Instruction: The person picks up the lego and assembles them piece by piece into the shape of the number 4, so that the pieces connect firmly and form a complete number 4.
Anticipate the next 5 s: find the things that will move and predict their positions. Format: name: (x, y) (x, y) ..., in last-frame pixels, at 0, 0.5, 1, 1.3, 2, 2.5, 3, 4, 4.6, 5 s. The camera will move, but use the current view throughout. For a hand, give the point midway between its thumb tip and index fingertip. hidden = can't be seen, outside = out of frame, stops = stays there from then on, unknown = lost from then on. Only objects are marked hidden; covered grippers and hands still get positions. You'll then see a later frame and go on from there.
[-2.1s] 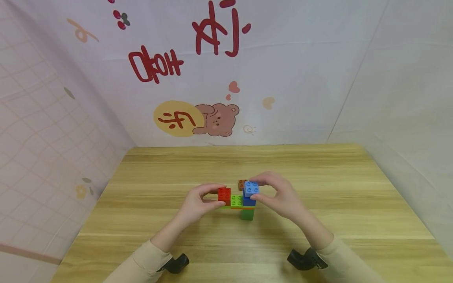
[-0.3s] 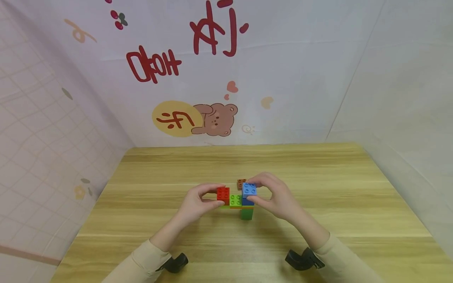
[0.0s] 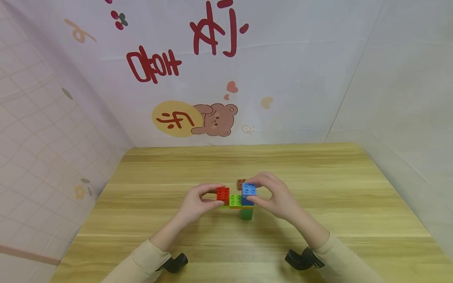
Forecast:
multicolored lego assembly: (240, 203) (240, 202) (239, 203) (239, 203) (239, 203) (240, 203) (240, 203) (248, 205) stops
light blue lego brick: (249, 189) (249, 189) (249, 189) (249, 189) (249, 189) (248, 190) (248, 189) (259, 192) stops
left hand: (224, 195) (225, 195) (224, 195) (224, 195) (225, 195) (225, 195) (225, 195) (229, 183) (236, 176) (243, 179)
right hand: (247, 193) (247, 193) (247, 193) (247, 193) (246, 194) (247, 194) (246, 194) (257, 196) stops

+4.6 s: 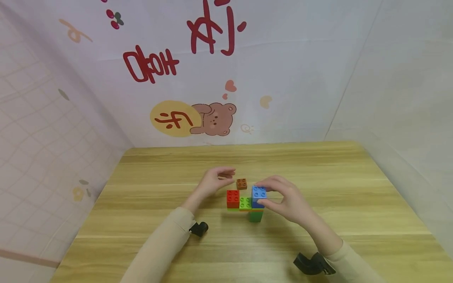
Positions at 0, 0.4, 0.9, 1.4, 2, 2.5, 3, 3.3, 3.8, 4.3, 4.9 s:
brown lego brick: (241, 184) (241, 184) (242, 183) (240, 182) (231, 179) (231, 177) (232, 178) (233, 184) stops
left hand: (235, 176) (242, 179) (244, 182) (242, 181) (232, 179) (230, 177) (232, 178) (233, 184) stops
right hand: (258, 196) (257, 197) (258, 197) (258, 197) (258, 197) (258, 196) (258, 195) (258, 194) (255, 190) stops

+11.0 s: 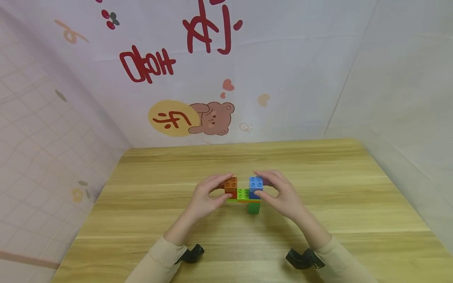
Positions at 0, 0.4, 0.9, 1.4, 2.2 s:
light blue lego brick: (256, 183) (256, 179) (255, 178) (254, 177) (251, 173)
brown lego brick: (230, 183) (230, 178) (230, 178) (230, 177) (231, 173)
left hand: (232, 186) (231, 181) (229, 181) (229, 180) (231, 175)

